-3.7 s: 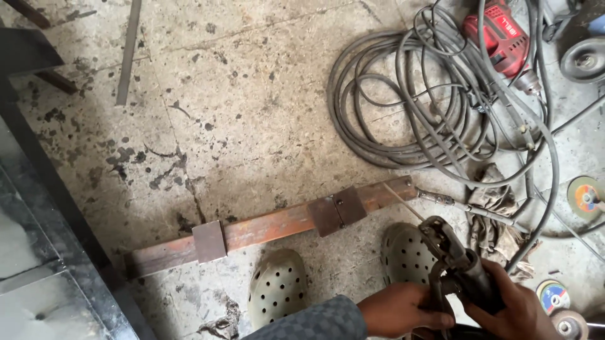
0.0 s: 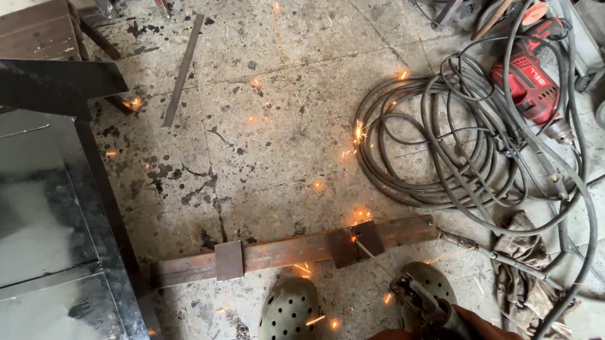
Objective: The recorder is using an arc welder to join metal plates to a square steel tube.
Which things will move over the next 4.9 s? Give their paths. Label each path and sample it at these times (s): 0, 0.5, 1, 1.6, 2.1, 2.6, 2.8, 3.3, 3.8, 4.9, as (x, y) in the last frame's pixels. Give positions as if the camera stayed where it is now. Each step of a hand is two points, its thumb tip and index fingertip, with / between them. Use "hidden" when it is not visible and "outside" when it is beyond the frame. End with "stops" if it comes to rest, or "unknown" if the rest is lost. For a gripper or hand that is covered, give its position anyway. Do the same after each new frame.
black welding electrode holder with rod: hidden (427, 300) (442, 309) (441, 313) (429, 306) (463, 286) (478, 284) (495, 280) (495, 282) (486, 279)
tack-welded pair of brown steel plates: (354, 244) (354, 244) (354, 244) (354, 244) (354, 244) (354, 244) (354, 244) (354, 244) (347, 241) (305, 190)

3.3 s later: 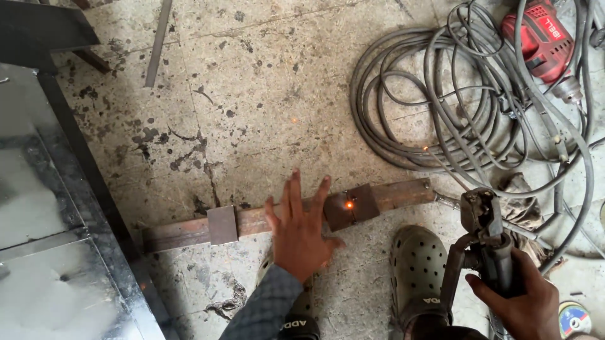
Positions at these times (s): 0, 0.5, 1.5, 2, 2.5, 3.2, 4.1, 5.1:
black welding electrode holder with rod: (493, 250) (493, 252) (483, 248) (493, 235) (489, 191) (483, 123) (465, 120) (465, 120)
tack-welded pair of brown steel plates: (351, 208) (343, 210) (300, 155) (280, 111) stops
small square brown steel plate: (222, 225) (222, 225) (227, 232) (228, 234) (237, 216) (354, 217) (382, 201) (379, 202)
left hand: (344, 243)/(321, 172) (323, 235)/(320, 182) (279, 137)/(260, 101) (234, 257)/(227, 197) (244, 240)/(240, 197) (352, 244)/(347, 198) (357, 229)/(352, 186) (370, 240)/(351, 176)
right hand: (472, 281)/(505, 249) (474, 283)/(502, 252) (472, 288)/(503, 254) (489, 261)/(507, 230) unknown

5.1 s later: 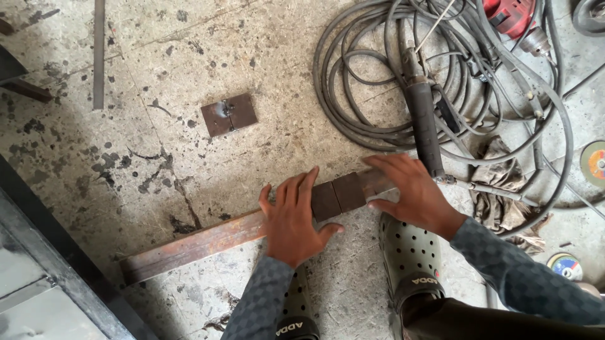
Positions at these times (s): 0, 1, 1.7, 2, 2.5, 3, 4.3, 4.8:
black welding electrode holder with rod: (419, 96) (419, 96) (419, 96) (419, 96) (419, 96) (419, 96) (434, 103) (580, 243)
small square brown steel plate: (349, 192) (375, 185) (359, 185) (357, 187) (358, 187) (362, 185) stops
small square brown steel plate: (325, 201) (325, 201) (338, 195) (338, 196) (339, 196) (340, 192) (340, 214) (336, 192)
left hand: (345, 232)/(315, 170) (338, 224)/(310, 177) (349, 218)/(333, 172) (351, 217)/(332, 174) (350, 214)/(335, 174) (355, 215)/(333, 169) (294, 275)/(292, 213) (356, 212)/(326, 167)
right hand: (371, 209)/(364, 161) (378, 211)/(372, 161) (372, 209)/(359, 158) (388, 196)/(389, 155) (380, 204)/(375, 187) (389, 201)/(382, 187) (419, 126)/(450, 84) (557, 264)/(562, 282)

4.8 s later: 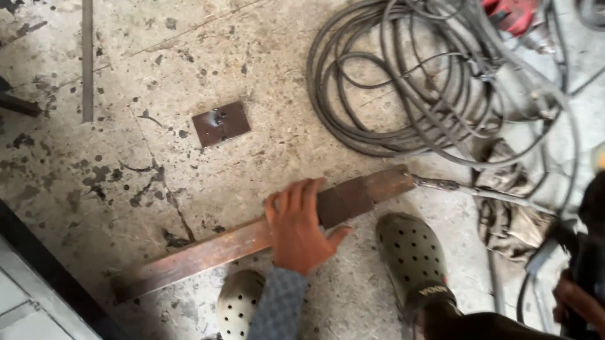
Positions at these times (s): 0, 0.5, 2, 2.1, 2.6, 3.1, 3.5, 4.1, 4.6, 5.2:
black welding electrode holder with rod: (588, 250) (552, 256) (525, 253) (524, 254) (519, 258) (528, 267) (526, 276) (525, 273) (517, 272) (515, 276)
left hand: (351, 229)/(320, 181) (354, 227)/(333, 187) (355, 230)/(335, 178) (355, 229)/(335, 177) (355, 231)/(335, 189) (346, 244)/(319, 185) (327, 240)/(305, 191) (330, 239)/(306, 191) (330, 238)/(307, 189) (352, 236)/(324, 185)
right hand: (563, 269)/(568, 287) (577, 303)/(576, 298) (517, 299)/(550, 255) (518, 301)/(552, 257) (514, 305)/(547, 262) (516, 319)/(542, 264) (522, 323)/(529, 283) (521, 324)/(524, 279) (514, 323)/(515, 277) (513, 324)/(516, 279)

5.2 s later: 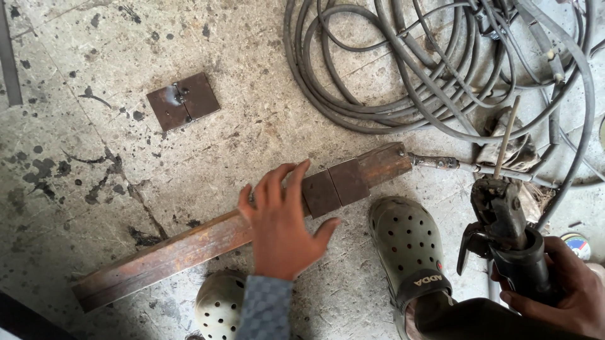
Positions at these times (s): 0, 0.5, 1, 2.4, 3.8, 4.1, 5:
black welding electrode holder with rod: (515, 250) (514, 246) (513, 250) (503, 250) (537, 253) (534, 259) (490, 219)
left hand: (338, 218)/(302, 163) (343, 209)/(320, 164) (342, 211)/(321, 164) (343, 209)/(324, 162) (327, 198)/(284, 153) (312, 200)/(269, 161) (302, 200)/(249, 165)
right hand: (508, 295)/(513, 249) (509, 295)/(513, 247) (508, 299)/(511, 251) (496, 293)/(504, 246) (517, 293)/(526, 250) (519, 296)/(523, 256) (519, 250)/(526, 219)

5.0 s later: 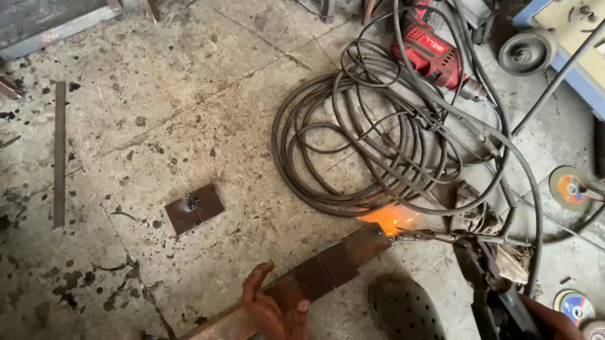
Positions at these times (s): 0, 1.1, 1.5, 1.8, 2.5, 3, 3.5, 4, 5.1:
black welding electrode holder with rod: (499, 297) (459, 302) (449, 312) (444, 310) (439, 307) (465, 298) (467, 310) (476, 312) (493, 312)
small square brown steel plate: (314, 278) (314, 278) (314, 278) (314, 278) (314, 278) (314, 278) (305, 286) (309, 283) (320, 284)
right hand: (541, 329)/(534, 293) (480, 335)/(460, 283) outside/(446, 290) outside/(440, 286) outside/(434, 285) (477, 336)/(474, 281) outside/(480, 296) outside/(480, 297) outside/(510, 296)

